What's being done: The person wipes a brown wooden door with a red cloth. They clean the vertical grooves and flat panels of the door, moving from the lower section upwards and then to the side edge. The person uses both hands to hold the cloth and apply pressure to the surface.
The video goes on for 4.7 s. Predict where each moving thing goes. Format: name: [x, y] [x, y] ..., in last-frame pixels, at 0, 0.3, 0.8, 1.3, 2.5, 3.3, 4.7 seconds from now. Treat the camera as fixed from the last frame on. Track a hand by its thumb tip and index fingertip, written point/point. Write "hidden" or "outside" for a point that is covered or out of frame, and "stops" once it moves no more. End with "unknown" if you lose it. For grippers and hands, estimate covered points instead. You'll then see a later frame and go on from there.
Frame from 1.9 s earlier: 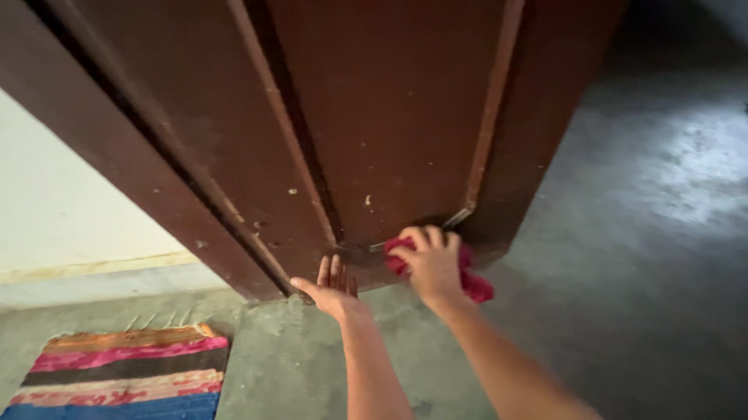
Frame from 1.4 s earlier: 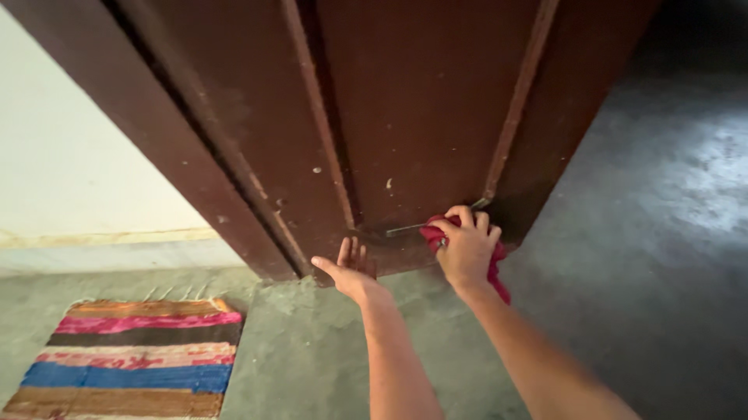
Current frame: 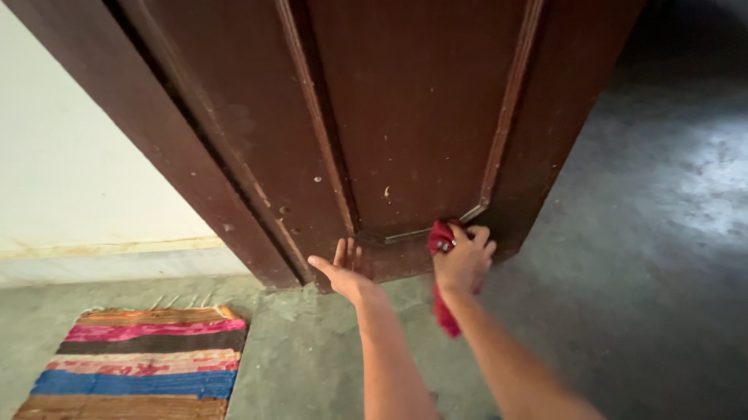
red cloth: [446, 266] [406, 263] [381, 269] [445, 253] [482, 142] [479, 147] [376, 104]
left hand: [310, 259]/[343, 240] [298, 265]/[334, 242] [300, 263]/[334, 241] [299, 262]/[336, 239] [301, 256]/[331, 236] [299, 255]/[329, 237] [299, 241]/[319, 232]
right hand: [439, 251]/[449, 224] [403, 254]/[426, 228] [366, 272]/[379, 242] [448, 252]/[427, 231] [482, 146]/[507, 131] [463, 134]/[525, 123] [372, 120]/[392, 75]

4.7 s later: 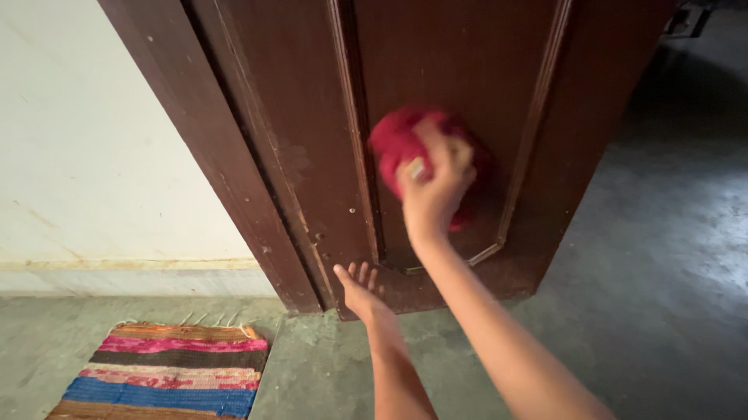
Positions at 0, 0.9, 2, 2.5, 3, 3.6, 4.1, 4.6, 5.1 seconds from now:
red cloth: [415, 152] [448, 249] [414, 137] [422, 246] [450, 180] [442, 134] [408, 243] [409, 242] [390, 190]
left hand: [337, 270]/[353, 263] [336, 270]/[361, 261] [350, 267]/[369, 262] [344, 271]/[362, 264] [338, 268]/[360, 261] [346, 271]/[367, 262] [346, 274]/[369, 258] [341, 276]/[363, 262] [340, 274]/[362, 263]
right hand: [410, 164]/[429, 129] [428, 283]/[402, 260] [399, 170]/[388, 142] [430, 266]/[393, 265] [434, 201]/[446, 162] [441, 155]/[456, 135] [407, 255]/[385, 247] [397, 258]/[377, 248] [383, 199]/[370, 179]

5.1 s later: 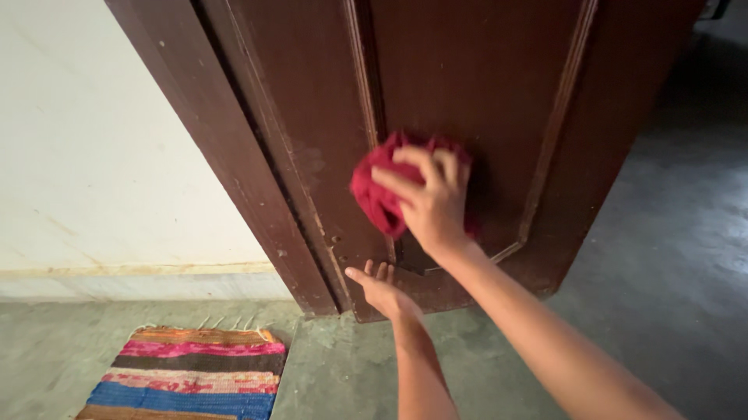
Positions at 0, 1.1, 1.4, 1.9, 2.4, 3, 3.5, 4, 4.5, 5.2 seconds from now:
red cloth: [397, 184] [395, 219] [357, 147] [367, 220] [393, 248] [381, 251] [345, 190] [340, 189] [361, 249] [361, 265]
left hand: [349, 272]/[370, 260] [334, 282]/[355, 268] [345, 286]/[367, 273] [319, 302]/[340, 286] [316, 296]/[337, 281] [325, 290]/[347, 270] [330, 293]/[349, 281] [335, 299]/[354, 284] [322, 304]/[343, 284] [310, 314]/[332, 293]
right hand: [391, 194]/[376, 175] [383, 224]/[365, 219] [374, 156]/[349, 132] [357, 226]/[344, 223] [366, 272]/[358, 268] [355, 267]/[346, 262] [322, 196]/[311, 183] [329, 206]/[312, 194] [337, 276]/[328, 268] [343, 289]/[331, 283]

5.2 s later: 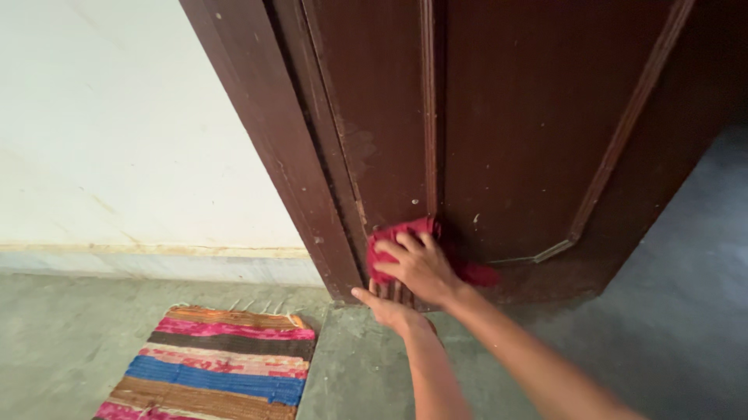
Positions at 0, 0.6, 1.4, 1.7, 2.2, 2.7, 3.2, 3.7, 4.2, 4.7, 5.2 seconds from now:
red cloth: [411, 249] [427, 241] [473, 244] [515, 158] [548, 216] [542, 168] [601, 157] [515, 170] [591, 136] [510, 157] [538, 187]
left hand: [355, 293]/[374, 275] [344, 290]/[365, 271] [351, 285]/[369, 268] [359, 284]/[376, 268] [378, 268]/[393, 256] [514, 149]/[492, 101] [562, 188]/[566, 133] [502, 192]/[481, 145] [586, 183]/[588, 127] [538, 191]/[558, 134] [562, 205]/[608, 181]
right hand: [393, 271]/[380, 264] [411, 264]/[400, 260] [468, 261]/[446, 257] [532, 159]/[506, 154] [547, 225]/[527, 215] [541, 175]/[537, 166] [625, 143]/[668, 137] [520, 176]/[529, 152] [594, 150]/[624, 132] [530, 179]/[535, 146] [663, 135]/[661, 123]

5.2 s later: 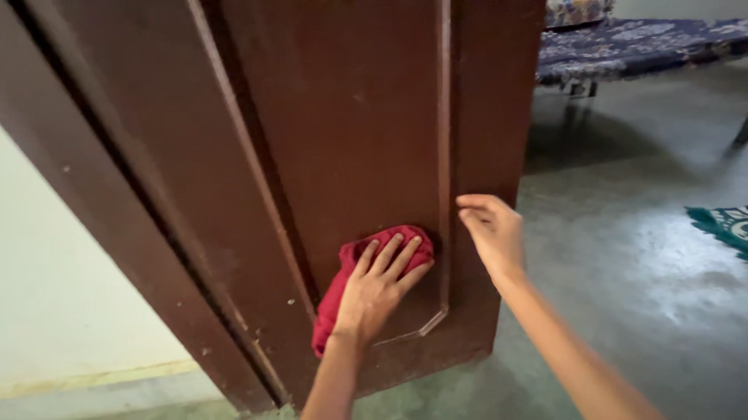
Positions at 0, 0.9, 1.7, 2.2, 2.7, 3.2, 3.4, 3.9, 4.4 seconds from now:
red cloth: [368, 271] [449, 199] [420, 182] [456, 177] [461, 137] outside outside outside outside
left hand: [395, 284]/[427, 257] [496, 208]/[508, 184] [483, 195]/[486, 177] [502, 196]/[509, 175] [509, 164]/[518, 142] outside outside outside outside
right hand: [462, 210]/[461, 199] [511, 215]/[521, 193] [501, 224]/[513, 203] [511, 225]/[521, 206] [507, 201]/[510, 180] outside outside outside outside

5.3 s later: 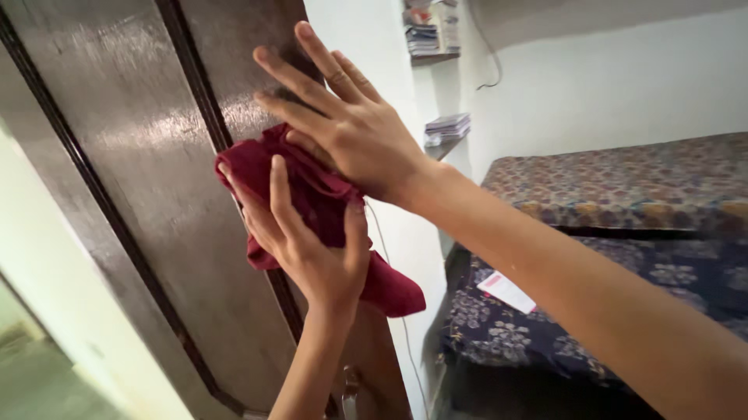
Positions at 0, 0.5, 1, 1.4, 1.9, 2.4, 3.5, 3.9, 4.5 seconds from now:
red cloth: [310, 210] [308, 184] [108, 174] outside outside hidden outside hidden hidden
left hand: [352, 198]/[272, 162] [329, 178]/[320, 136] [163, 135]/[151, 84] [46, 126]/[27, 76] outside outside outside outside outside
right hand: [287, 140]/[261, 99] [310, 146]/[291, 91] [212, 147]/[167, 89] [80, 131]/[32, 82] outside outside outside outside outside

